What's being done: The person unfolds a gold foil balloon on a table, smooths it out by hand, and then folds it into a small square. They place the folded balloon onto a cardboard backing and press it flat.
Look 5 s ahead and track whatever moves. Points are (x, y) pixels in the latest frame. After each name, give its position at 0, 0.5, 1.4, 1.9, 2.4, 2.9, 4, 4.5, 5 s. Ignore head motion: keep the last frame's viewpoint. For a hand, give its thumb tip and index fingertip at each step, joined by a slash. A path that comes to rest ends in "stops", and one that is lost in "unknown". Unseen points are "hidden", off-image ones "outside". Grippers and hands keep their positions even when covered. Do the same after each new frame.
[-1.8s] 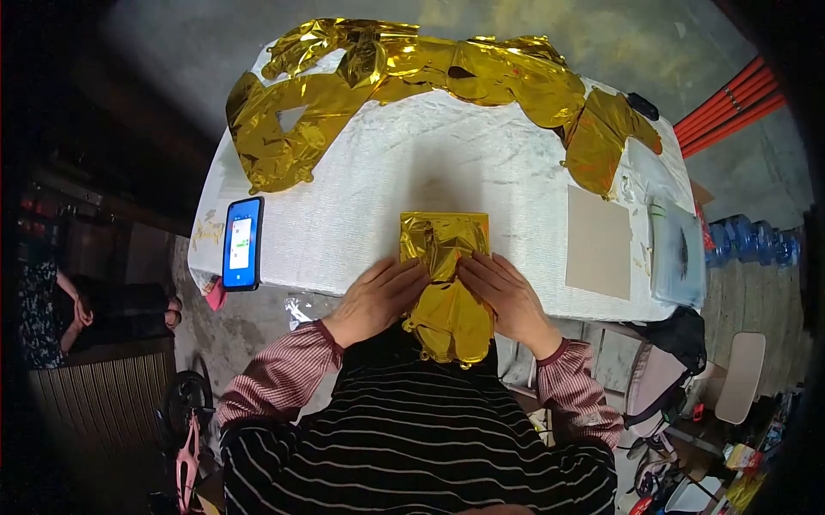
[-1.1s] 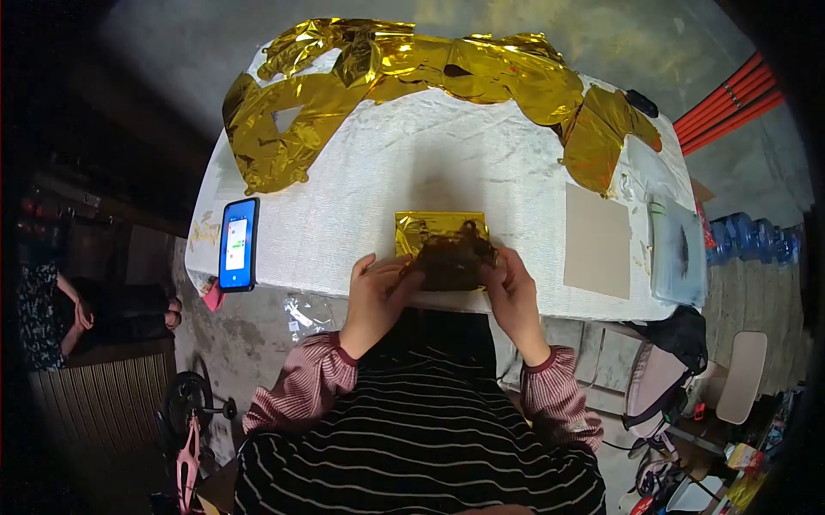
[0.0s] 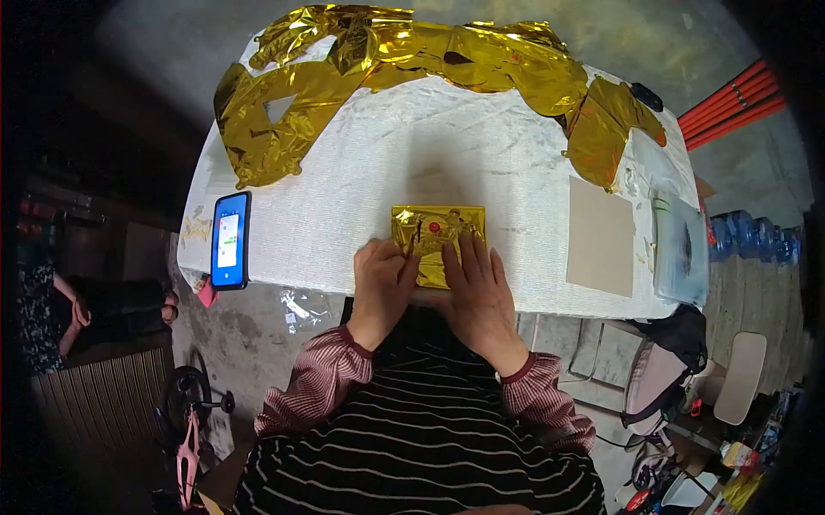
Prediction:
folded gold foil balloon: (438, 246) (439, 246) (439, 246) (439, 242) (435, 242) (410, 297) (432, 432) (460, 395) (487, 282)
left hand: (415, 262)/(406, 270) (406, 263)/(396, 259) (415, 304)/(419, 262) (404, 280)/(415, 258) (405, 277)/(409, 270) (361, 293)/(356, 284) (393, 426)/(397, 411) (445, 376)/(449, 369) (490, 310)/(496, 281)
right hand: (436, 299)/(451, 245) (430, 302)/(452, 246) (433, 301)/(454, 244) (449, 278)/(450, 243) (444, 272)/(444, 261) (554, 327)/(548, 321) outside (497, 391)/(497, 369) (521, 286)/(509, 284)

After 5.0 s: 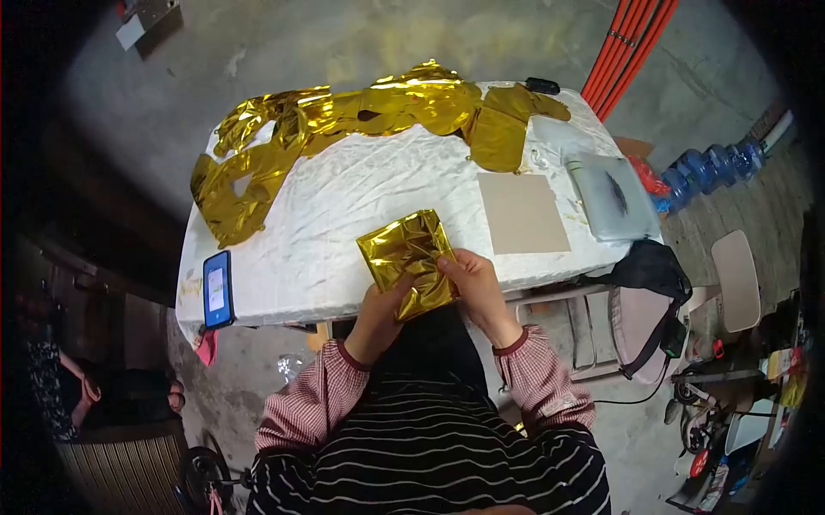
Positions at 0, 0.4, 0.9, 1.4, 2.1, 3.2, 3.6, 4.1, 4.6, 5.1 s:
folded gold foil balloon: (409, 263) (430, 263) (418, 250) (424, 258) (441, 281) (431, 304) (430, 298) (412, 293) (360, 244) (355, 243)
left hand: (413, 280)/(420, 263) (422, 273)/(427, 263) (408, 265)/(411, 265) (409, 275)/(410, 270) (426, 288)/(430, 287) (421, 305)/(424, 307) (423, 300)/(430, 300) (406, 316)/(411, 306) (355, 257)/(362, 257) (347, 265)/(349, 254)
right hand: (438, 258)/(429, 260) (462, 224)/(453, 224) (454, 222)/(452, 211) (465, 232)/(464, 228) (467, 243)/(472, 236) (403, 260)/(395, 229) (426, 219)/(426, 193) (524, 246)/(539, 223) (543, 224)/(565, 218) (544, 216)/(558, 215)

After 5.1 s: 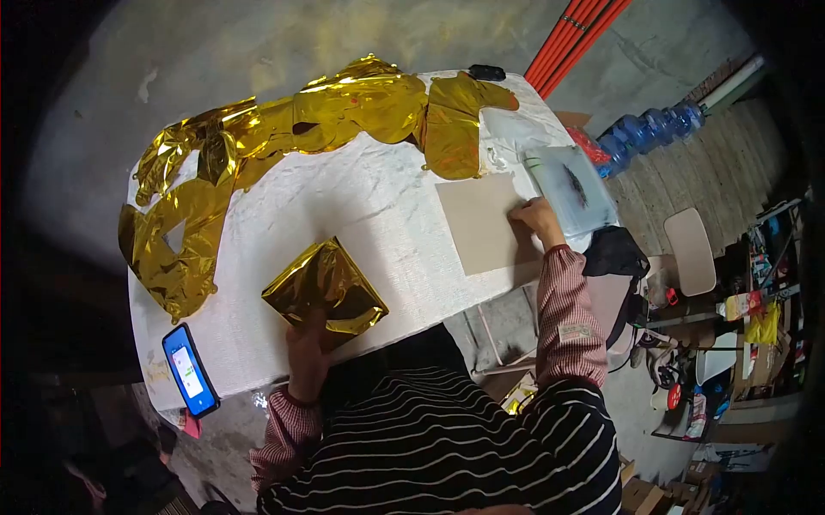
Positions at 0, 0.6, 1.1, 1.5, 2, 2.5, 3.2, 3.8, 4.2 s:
folded gold foil balloon: (326, 291) (319, 292) (330, 274) (343, 274) (346, 275) (346, 276) (342, 275) (341, 280) (381, 276)
cardboard backing sheet: (486, 223) (441, 254) (378, 272) (386, 270) (377, 279) stops
small clear adhesive piece: hidden hidden hidden hidden hidden (519, 167) (409, 242) (418, 258) hidden
left hand: (325, 318)/(322, 304) (315, 309)/(323, 307) (319, 287)/(327, 286) (332, 285)/(340, 290) (337, 284)/(343, 285) (337, 284)/(341, 283) (330, 286)/(334, 284) (332, 287)/(338, 290) (375, 280)/(381, 282)
right hand: (508, 219)/(520, 213) (478, 219)/(478, 214) (401, 237)/(400, 223) (409, 241)/(409, 232) (454, 219)/(461, 221) (519, 166)/(518, 166) (419, 248)/(420, 248) (426, 267)/(431, 259) (434, 262)/(435, 258)

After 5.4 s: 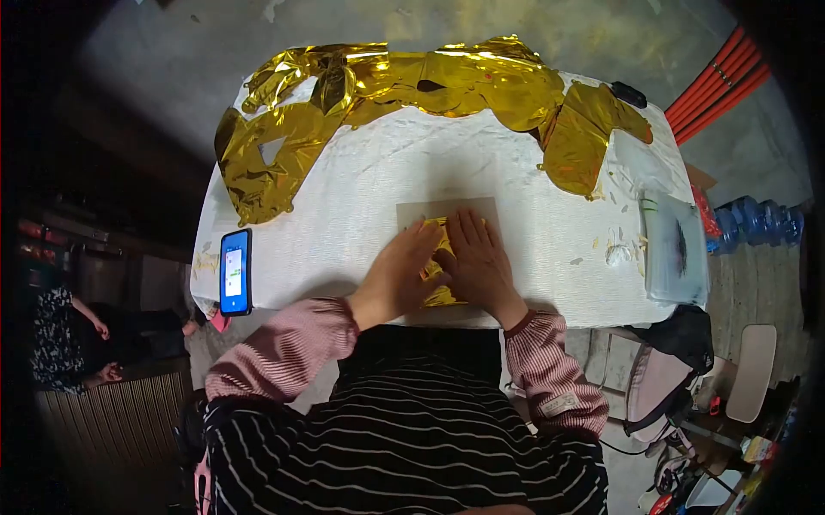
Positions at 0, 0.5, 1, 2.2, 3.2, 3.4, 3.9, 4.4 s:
folded gold foil balloon: (441, 260) (440, 261) (441, 259) (444, 261) (428, 249) (466, 218) (467, 270) (472, 307)
cardboard backing sheet: (447, 257) (447, 257) (447, 257) (451, 263) (434, 252) (468, 221) (470, 280) (468, 311)
left hand: (438, 269)/(433, 231) (439, 302)/(422, 227) (443, 290)/(426, 221) (422, 284)/(417, 273) (334, 193)/(333, 166) (354, 248)/(365, 243) (416, 315)/(416, 276) (419, 334)/(431, 318)
right hand: (442, 253)/(455, 217) (443, 254)/(453, 216) (442, 253)/(453, 215) (442, 256)/(450, 227) (449, 248)/(446, 239) (481, 233)/(483, 228) (480, 286)/(477, 281) (475, 328)/(475, 316)

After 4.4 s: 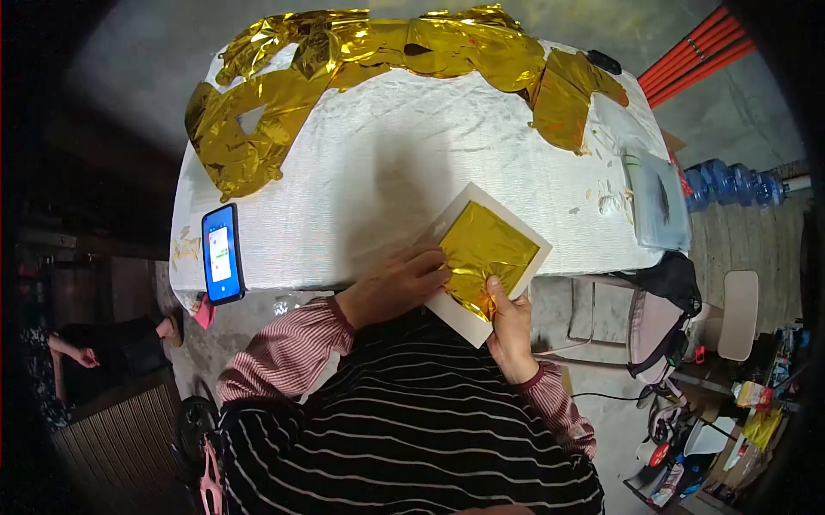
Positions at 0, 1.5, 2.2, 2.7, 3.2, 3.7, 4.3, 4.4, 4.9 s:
folded gold foil balloon: (487, 257) (460, 229) (467, 231) (466, 224) stops
cardboard backing sheet: (480, 264) (471, 247) (459, 242) stops
left hand: (437, 292)/(450, 272) (442, 272)/(448, 263) (441, 270)/(451, 262) (440, 266)/(450, 257) (431, 267)/(438, 255) (433, 264)/(438, 258) (437, 264)/(441, 259) (438, 264)/(441, 258) (424, 271)/(433, 262)
right hand: (492, 279)/(488, 268) (519, 252)/(527, 253) (511, 203)/(512, 190) (465, 278)/(465, 266) (467, 269)/(468, 261) (469, 270)/(469, 261) (469, 272)/(468, 264) (467, 274)/(467, 263) (469, 279)/(466, 263)

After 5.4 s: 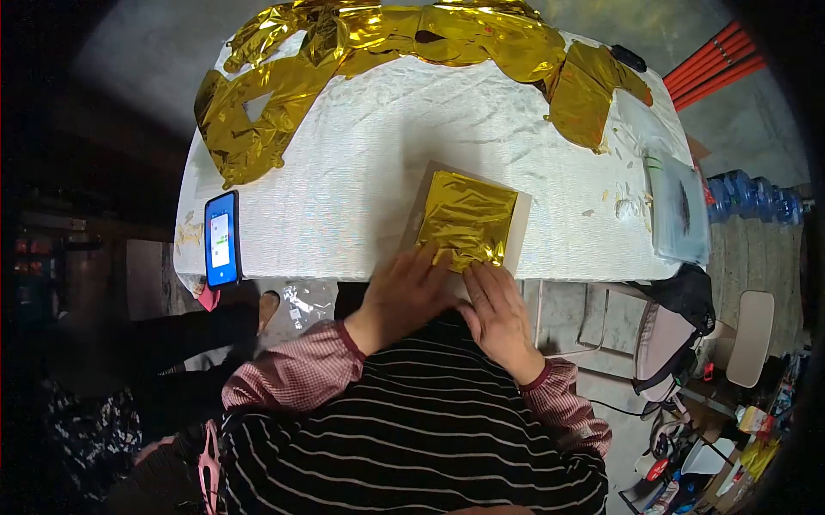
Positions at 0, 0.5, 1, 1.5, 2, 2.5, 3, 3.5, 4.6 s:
left hand: (440, 290)/(445, 259) (429, 287)/(452, 263) (431, 289)/(451, 265) (447, 308)/(461, 279) (435, 294)/(447, 266) (425, 282)/(441, 249) (403, 299)/(411, 262) (438, 257)/(433, 216) (446, 295)/(467, 276)
right hand: (462, 306)/(466, 275) (458, 247)/(449, 206) (438, 230)/(426, 194) (438, 225)/(430, 187) (436, 226)/(429, 186) (438, 226)/(431, 186) (438, 225)/(431, 187) (442, 219)/(437, 184) (461, 210)/(462, 173)

